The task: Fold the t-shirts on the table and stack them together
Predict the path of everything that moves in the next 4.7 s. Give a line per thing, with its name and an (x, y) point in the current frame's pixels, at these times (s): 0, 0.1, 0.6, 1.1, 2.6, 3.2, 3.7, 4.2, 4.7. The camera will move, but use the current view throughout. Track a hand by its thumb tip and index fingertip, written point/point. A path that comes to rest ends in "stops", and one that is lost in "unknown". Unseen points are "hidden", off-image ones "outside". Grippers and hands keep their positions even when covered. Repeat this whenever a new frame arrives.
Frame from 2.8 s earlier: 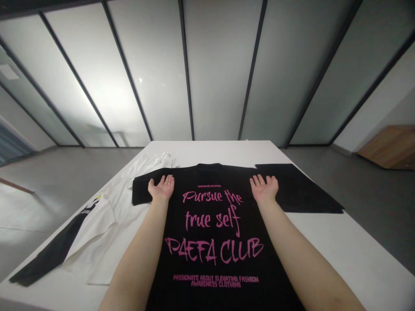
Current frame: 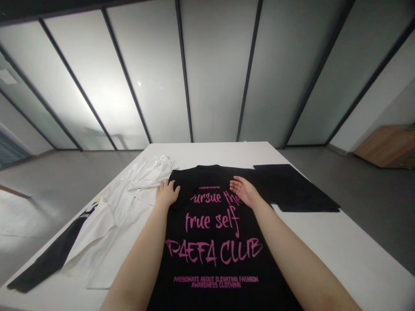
left hand: (179, 186)/(175, 183) (176, 186)/(171, 184) (163, 193)/(163, 191) (181, 187)/(180, 181) (188, 192)/(182, 182) (182, 187)/(182, 181) (186, 183)/(180, 176) (180, 178)/(173, 171) (182, 180)/(178, 174)
right hand: (236, 179)/(236, 176) (236, 179)/(236, 177) (235, 178)/(235, 177) (235, 179)/(234, 178) (212, 193)/(206, 190) (187, 200)/(185, 191) (185, 204)/(187, 190) (188, 201)/(186, 193) (188, 201)/(187, 193)

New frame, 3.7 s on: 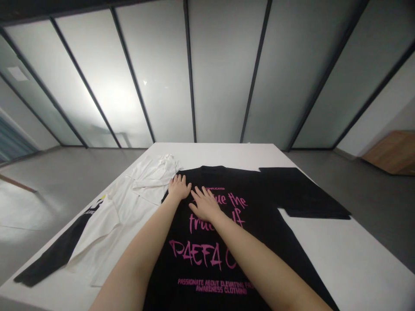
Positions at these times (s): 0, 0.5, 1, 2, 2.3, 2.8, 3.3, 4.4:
left hand: (190, 183)/(184, 176) (184, 177)/(177, 171) (186, 180)/(182, 174) (185, 180)/(186, 177) (190, 184)/(188, 180) stops
right hand: (189, 204)/(191, 190) (192, 201)/(190, 193) (192, 201)/(191, 194) (193, 200)/(191, 192) (197, 198)/(192, 193) (223, 180)/(217, 182) (280, 186)/(287, 184) (245, 180)/(244, 175)

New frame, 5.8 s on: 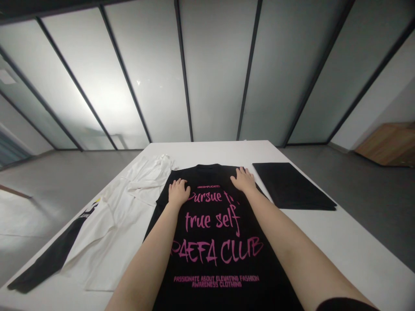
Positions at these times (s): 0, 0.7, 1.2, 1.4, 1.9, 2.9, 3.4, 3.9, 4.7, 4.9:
black t-shirt with pink lettering: (213, 239) (213, 240) (213, 240) (213, 240) (213, 240) (213, 239) (212, 232) (210, 219) stops
left hand: (187, 187)/(186, 183) (183, 182)/(184, 180) (186, 185)/(187, 183) (185, 183)/(186, 181) (159, 179)/(163, 177) (168, 178)/(171, 180) (174, 174)/(174, 172) unknown
right hand: (232, 175)/(234, 169) (260, 169)/(246, 167) (262, 167)/(250, 166) (257, 167)/(253, 163) (235, 180)/(234, 175) (245, 176)/(242, 176) (244, 174)/(244, 171) (236, 170)/(237, 167) (230, 174)/(228, 173) (226, 176)/(225, 174)

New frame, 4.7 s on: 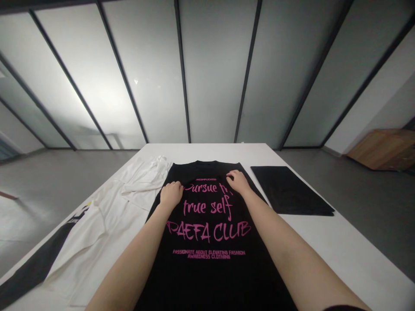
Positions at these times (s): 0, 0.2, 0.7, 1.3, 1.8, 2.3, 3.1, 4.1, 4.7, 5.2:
black t-shirt with pink lettering: (207, 222) (207, 222) (208, 222) (208, 222) (208, 222) (207, 225) (207, 218) (205, 209) stops
left hand: (181, 186)/(179, 189) (179, 183)/(179, 182) (180, 186)/(180, 186) (177, 185)/(179, 189) (179, 189)/(180, 188) (179, 212)/(180, 203) unknown
right hand: (228, 177)/(226, 176) (224, 179)/(223, 177) (224, 178)/(229, 172) (233, 178)/(231, 173) (236, 217)/(234, 204) (234, 217)/(234, 204) (223, 196)/(228, 186) (235, 196)/(237, 188) (243, 213)/(240, 201) (266, 213)/(264, 212)

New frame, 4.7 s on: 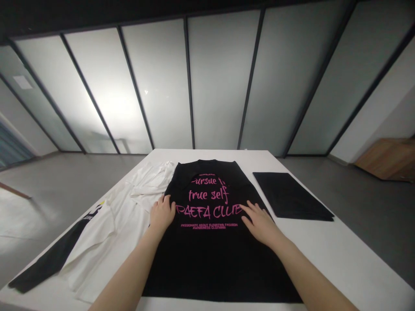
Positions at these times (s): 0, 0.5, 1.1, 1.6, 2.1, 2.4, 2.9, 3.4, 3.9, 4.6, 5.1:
left hand: (172, 202)/(169, 197) (162, 209)/(160, 214) (155, 215)/(154, 217) (171, 218)/(168, 210) (211, 248)/(213, 225) (226, 291)/(223, 238) (243, 249)/(241, 226) (245, 268)/(245, 237) (255, 207)/(252, 202) (226, 178)/(227, 176) (212, 186)/(213, 182)
right hand: (245, 216)/(242, 205) (268, 218)/(267, 217) (267, 217)/(270, 221) (260, 215)/(257, 209) (253, 258)/(244, 218) (263, 227)/(265, 212) (265, 226)/(266, 219) (272, 242)/(262, 228) (267, 237)/(254, 219) (240, 241)/(230, 219) (236, 288)/(217, 265)

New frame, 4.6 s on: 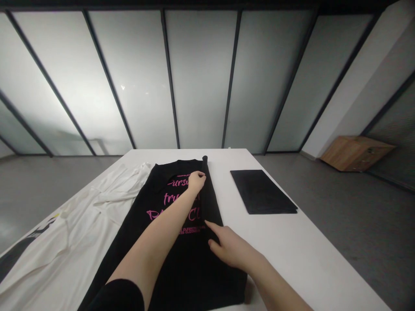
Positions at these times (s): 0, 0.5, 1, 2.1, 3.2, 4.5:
black t-shirt with pink lettering: (182, 217) (175, 219) (174, 219) (173, 219) (172, 218) hidden
left hand: (203, 178)/(204, 177) (190, 188)/(191, 183) (189, 187)/(190, 182) (205, 193)/(202, 186) (189, 182)/(194, 181) unknown
right hand: (211, 243)/(203, 221) (203, 295)/(186, 272) (200, 276)/(182, 276) (182, 297)/(184, 242) (185, 283)/(184, 242) (186, 289)/(182, 251)

